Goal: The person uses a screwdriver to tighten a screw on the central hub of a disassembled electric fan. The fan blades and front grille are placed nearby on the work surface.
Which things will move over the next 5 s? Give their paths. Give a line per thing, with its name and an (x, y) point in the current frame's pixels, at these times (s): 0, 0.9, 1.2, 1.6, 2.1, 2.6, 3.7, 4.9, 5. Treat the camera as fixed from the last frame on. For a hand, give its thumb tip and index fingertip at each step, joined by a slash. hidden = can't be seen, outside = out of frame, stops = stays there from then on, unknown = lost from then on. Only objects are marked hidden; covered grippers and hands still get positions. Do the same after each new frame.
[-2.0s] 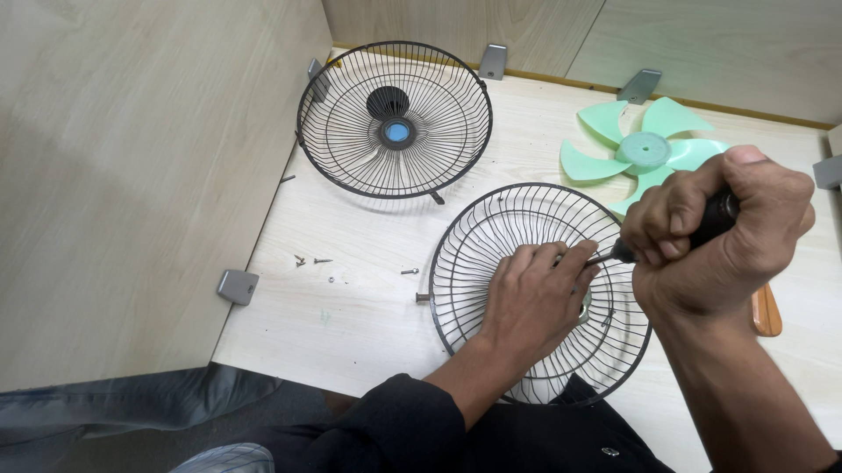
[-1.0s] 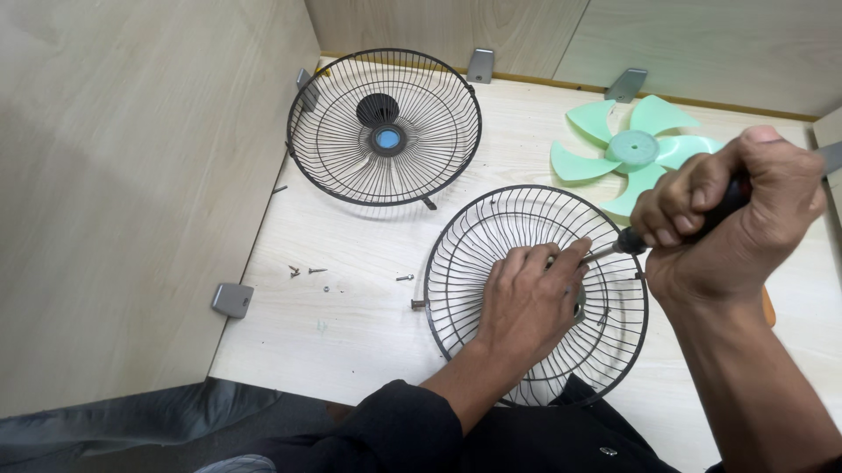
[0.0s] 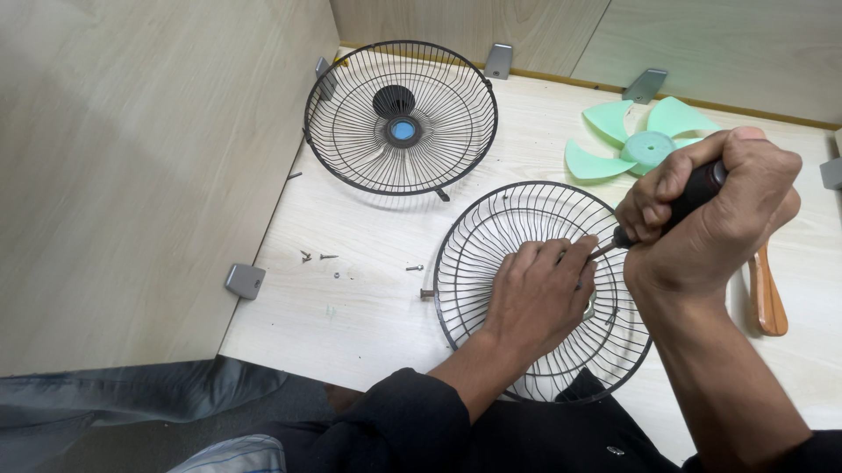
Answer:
left hand: (593, 273)/(589, 243) (591, 275)/(584, 255) (594, 274)/(584, 260) (588, 279)/(580, 266) stops
right hand: (748, 144)/(679, 206) (730, 123)/(713, 205) (756, 135)/(679, 199) (682, 150)/(665, 215) (744, 109)/(705, 210) (675, 142)/(638, 207) (685, 163)/(654, 197) (724, 137)/(672, 204) (694, 144)/(663, 188)

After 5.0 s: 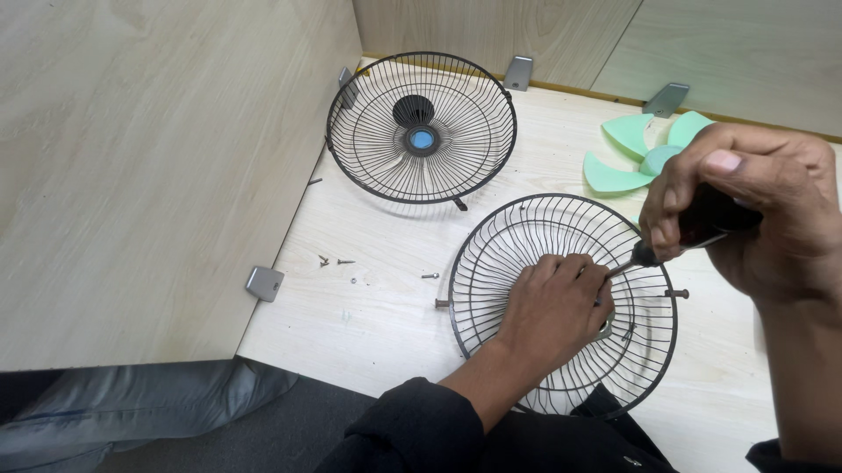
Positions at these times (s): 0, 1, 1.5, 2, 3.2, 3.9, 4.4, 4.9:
right hand: (718, 158)/(686, 201) (735, 135)/(740, 210) (728, 154)/(696, 220) (701, 159)/(704, 229) (733, 177)/(707, 234) (714, 183)/(696, 240) (710, 185)/(678, 207) (727, 163)/(725, 230)

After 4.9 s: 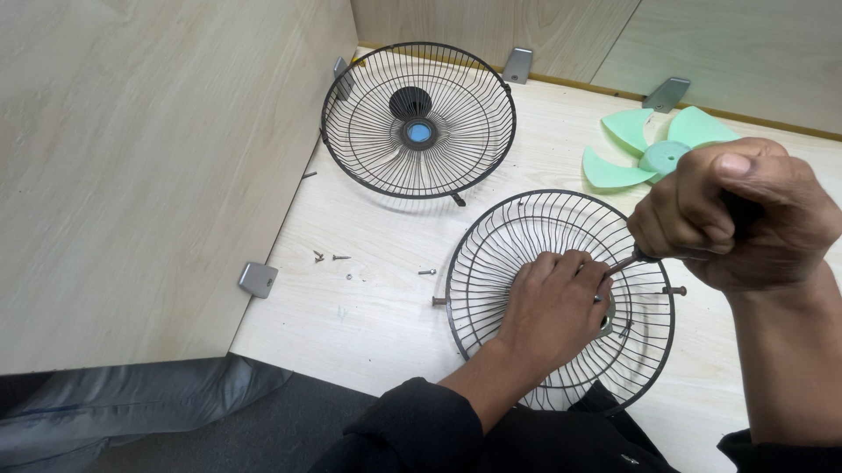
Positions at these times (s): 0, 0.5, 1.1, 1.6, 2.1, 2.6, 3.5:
black-handled screwdriver: (693, 231) (687, 241) (693, 239) (692, 236) (695, 224) (689, 221) (695, 190)
left hand: (607, 289)/(598, 276) (607, 288)/(598, 274) (607, 291)/(596, 277) (606, 288)/(597, 276) (607, 289)/(597, 275) (611, 286)/(597, 278) (617, 274)/(605, 266)
right hand: (736, 159)/(731, 228) (732, 185)/(718, 243) (737, 190)/(722, 242) (733, 174)/(712, 234) (787, 151)/(709, 220) (702, 167)/(682, 205) (694, 153)/(716, 190)

